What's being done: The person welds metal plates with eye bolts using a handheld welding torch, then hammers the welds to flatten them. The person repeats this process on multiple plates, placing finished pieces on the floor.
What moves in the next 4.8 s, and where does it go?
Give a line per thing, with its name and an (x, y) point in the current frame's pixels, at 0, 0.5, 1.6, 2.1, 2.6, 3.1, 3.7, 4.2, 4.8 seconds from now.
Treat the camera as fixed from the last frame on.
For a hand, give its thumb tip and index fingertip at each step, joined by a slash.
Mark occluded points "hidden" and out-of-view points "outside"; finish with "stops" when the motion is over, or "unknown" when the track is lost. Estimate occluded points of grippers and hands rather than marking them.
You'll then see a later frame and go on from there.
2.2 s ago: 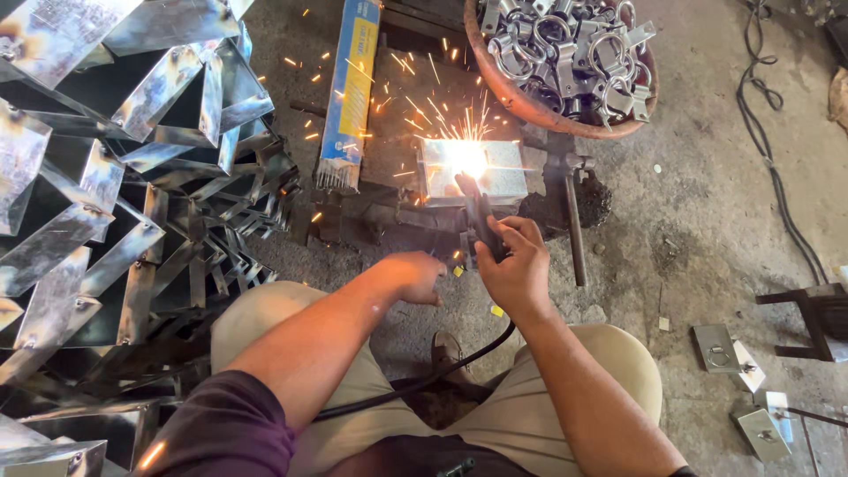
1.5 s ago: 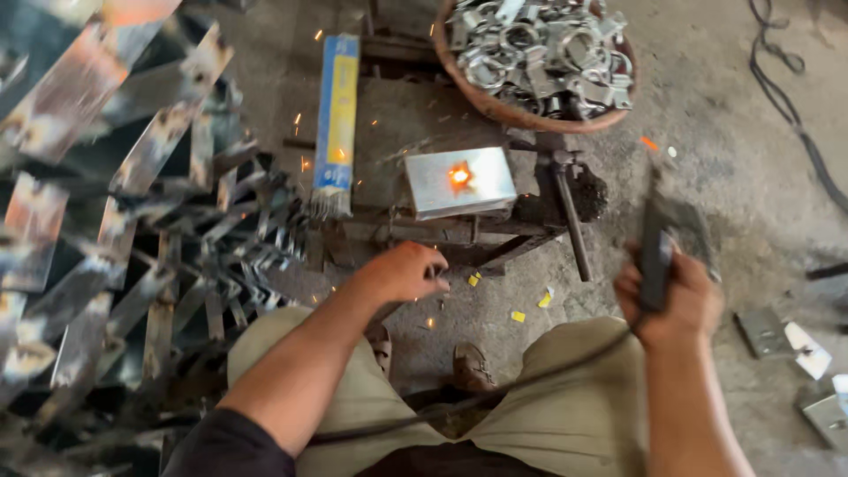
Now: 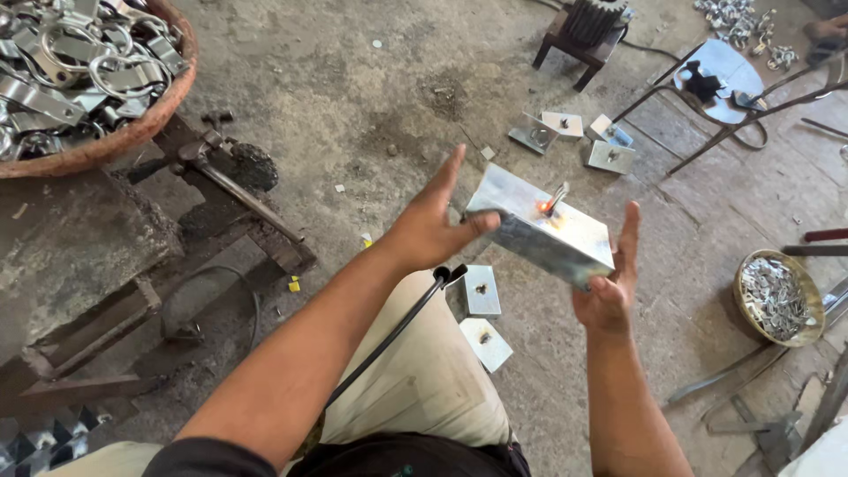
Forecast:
steel box plate with ring: (541, 228) (500, 314) hidden (381, 201) stops
slotted steel box plate: hidden hidden hidden hidden (36, 375) (74, 328) (61, 338) (51, 348) (51, 348)
steel ring with bracket: hidden hidden hidden hidden hidden hidden hidden (16, 179) (72, 311)
left hand: (498, 222)/(461, 149) (326, 264)/(312, 239) unknown
right hand: (596, 281)/(632, 197) (492, 303)/(535, 268) unknown

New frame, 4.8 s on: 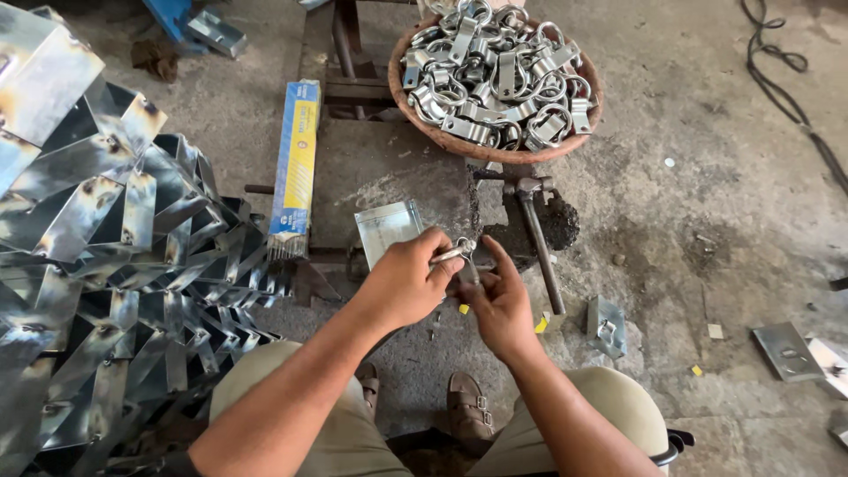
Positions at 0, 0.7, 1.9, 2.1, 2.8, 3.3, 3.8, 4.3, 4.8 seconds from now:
black welding electrode holder: (680, 440) (680, 440) hidden hidden hidden hidden hidden hidden (664, 246)
slotted steel box plate: (390, 233) (412, 263) (427, 255) (433, 248) (426, 244) (419, 208) (409, 216) (414, 212) (409, 204)
steel ring with bracket: (457, 254) (403, 227) (421, 227) (424, 222) (412, 223) (406, 172) (411, 209) (415, 203) (410, 196)
metal-handled hammer: (538, 238) (537, 214) (679, 301) (538, 298) (462, 262) (540, 224) (537, 245) stops
left hand: (457, 259)/(444, 254) (409, 202)/(399, 200) (414, 208)/(409, 195) (410, 204)/(401, 193) (401, 207)/(391, 191) (414, 218)/(410, 218) (413, 206)/(405, 185) (407, 191)/(407, 184) (403, 187)/(406, 181)
right hand: (463, 286)/(486, 237) (547, 256)/(559, 229) (585, 343)/(581, 333) (522, 330)/(528, 313) (493, 313)/(502, 293) (555, 274)/(557, 245) (608, 286)/(628, 268) (685, 407)/(685, 412) (684, 253)/(658, 240)

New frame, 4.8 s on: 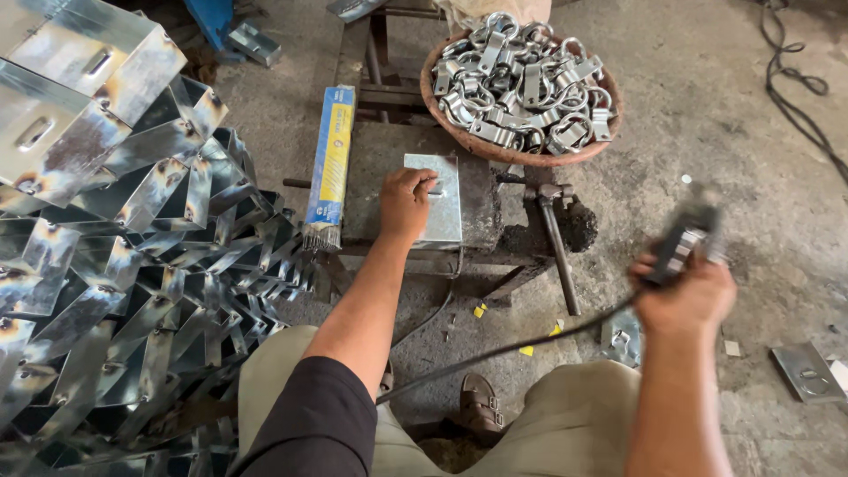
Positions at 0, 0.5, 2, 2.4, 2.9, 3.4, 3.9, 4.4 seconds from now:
black welding electrode holder: (682, 241) (493, 237) (469, 242) (468, 245) (517, 225) (526, 234) (564, 244) (509, 250)
slotted steel box plate: (435, 199) (433, 198) (427, 198) (426, 199) (432, 198) (417, 195) (430, 199) (426, 227)
steel ring with bracket: (436, 191) (434, 190) hidden hidden (437, 192) (421, 185) (423, 219) (426, 226)
left hand: (429, 183)/(433, 177) (426, 184)/(428, 177) (420, 184)/(423, 178) (420, 182)/(421, 175) (410, 181)/(403, 171) (450, 243)/(390, 210) (376, 252)/(448, 249) (376, 264)/(375, 192)
right hand: (706, 254)/(680, 240) (480, 257)/(503, 231) (452, 266)/(480, 236) (452, 264)/(478, 234) (507, 240)/(527, 220) (514, 243)/(535, 223) (554, 255)/(573, 234) (501, 271)/(516, 247)

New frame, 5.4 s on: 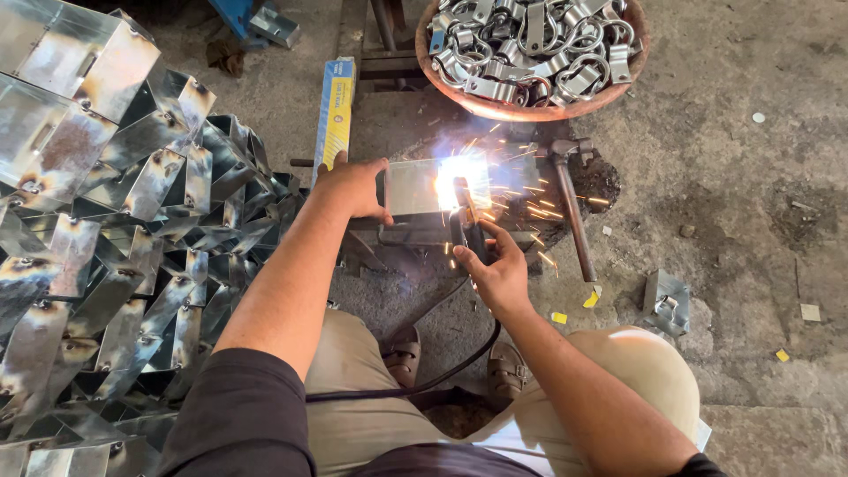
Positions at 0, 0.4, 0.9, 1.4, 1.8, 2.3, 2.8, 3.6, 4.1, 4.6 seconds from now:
black welding electrode holder: (469, 225) (467, 226) (482, 219) (451, 231) (438, 242) (437, 240) (437, 241) (474, 224) (783, 361) outside
slotted steel box plate: (435, 187) (436, 186) (437, 184) (437, 193) (437, 193) (437, 193) (437, 193) (437, 193) (455, 191) (453, 204)
steel ring with bracket: hidden hidden hidden hidden hidden hidden hidden hidden (453, 189) (470, 224)
left hand: (386, 229)/(383, 161) (386, 228)/(383, 160) (389, 228)/(374, 158) (469, 368)/(458, 338) (479, 360)/(468, 333) (482, 358)/(470, 330) (481, 360)/(470, 330) (466, 341)/(456, 310) (416, 239)/(412, 155) (443, 271)/(481, 211)
right hand: (457, 250)/(479, 223) (456, 252)/(479, 222) (483, 239)/(493, 219) (470, 260)/(477, 220) (442, 269)/(442, 242) (444, 266)/(446, 239) (445, 268)/(447, 240) (488, 247)/(502, 207) outside/(764, 352) outside

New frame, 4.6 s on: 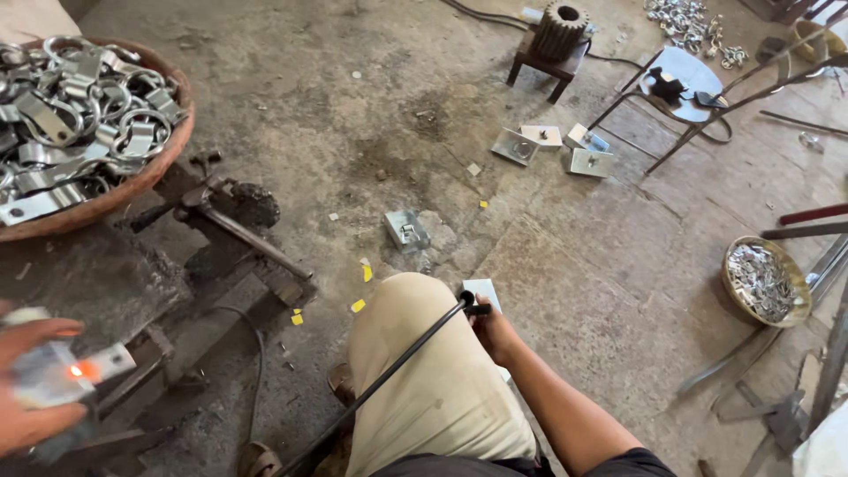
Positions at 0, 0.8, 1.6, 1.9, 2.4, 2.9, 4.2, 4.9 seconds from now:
black welding electrode holder: (477, 307) (453, 287) (453, 287) (453, 287) (453, 287) (453, 287) (453, 287) hidden
slotted steel box plate: (56, 371) (492, 157) stops
slotted steel box plate: hidden hidden hidden outside (101, 385) (164, 393) (149, 364) (155, 351)
steel ring with bracket: (106, 363) hidden hidden hidden hidden hidden (496, 156) (496, 156)
steel ring with bracket: hidden hidden hidden hidden hidden hidden (84, 359) (99, 346)
metal-handled hammer: (241, 232) (241, 232) (241, 232) (241, 232) (241, 232) (241, 232) (216, 230) (165, 274)
left hand: (123, 426)/(114, 340) outside/(233, 446) unknown
right hand: (480, 297)/(467, 318) (499, 252)/(492, 259) (243, 293)/(244, 285) (239, 310)/(237, 298) (212, 338)/(210, 325) (183, 373)/(175, 340) (261, 251)/(248, 227) (216, 332)/(210, 311)

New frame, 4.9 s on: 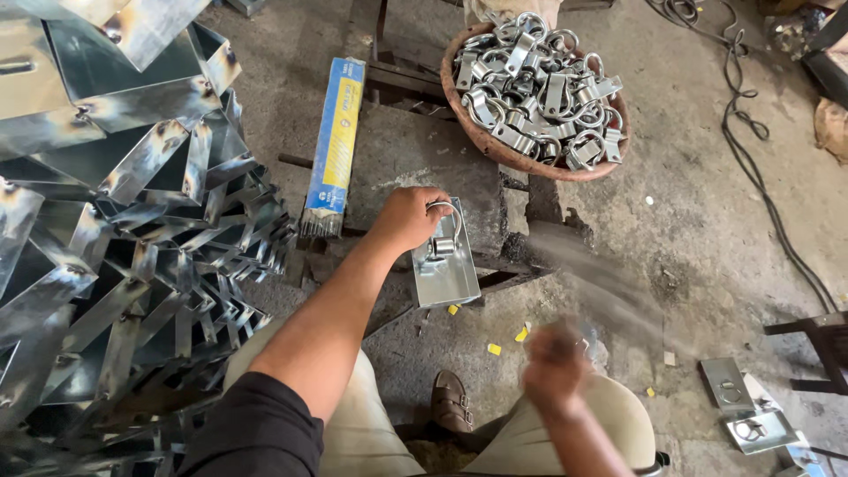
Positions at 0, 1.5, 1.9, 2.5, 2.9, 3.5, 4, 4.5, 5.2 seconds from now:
black welding electrode holder: hidden hidden hidden (717, 344) (555, 267) (498, 246) (501, 249) (505, 252) (508, 243)
slotted steel box plate: (444, 260) (456, 206) (446, 214) (443, 210) (439, 208) stops
steel ring with bracket: (444, 229) (456, 204) (448, 204) (446, 203) stops
metal-handled hammer: (596, 285) (596, 278) (604, 265) stops
left hand: (450, 213)/(446, 207) (445, 253)/(441, 233) (451, 196)/(446, 189) (440, 193)/(435, 188) (435, 192)/(435, 187) (432, 192)/(432, 187) (431, 193)/(434, 187) (419, 195)/(432, 183) (430, 190)/(431, 184)
right hand: (536, 326)/(542, 309) (560, 294)/(581, 275) (635, 438)/(653, 437) (695, 341)/(689, 326) (548, 259)/(533, 245) (465, 269)/(481, 246) (462, 268)/(482, 242) (462, 270)/(482, 236) (476, 256)/(488, 234)

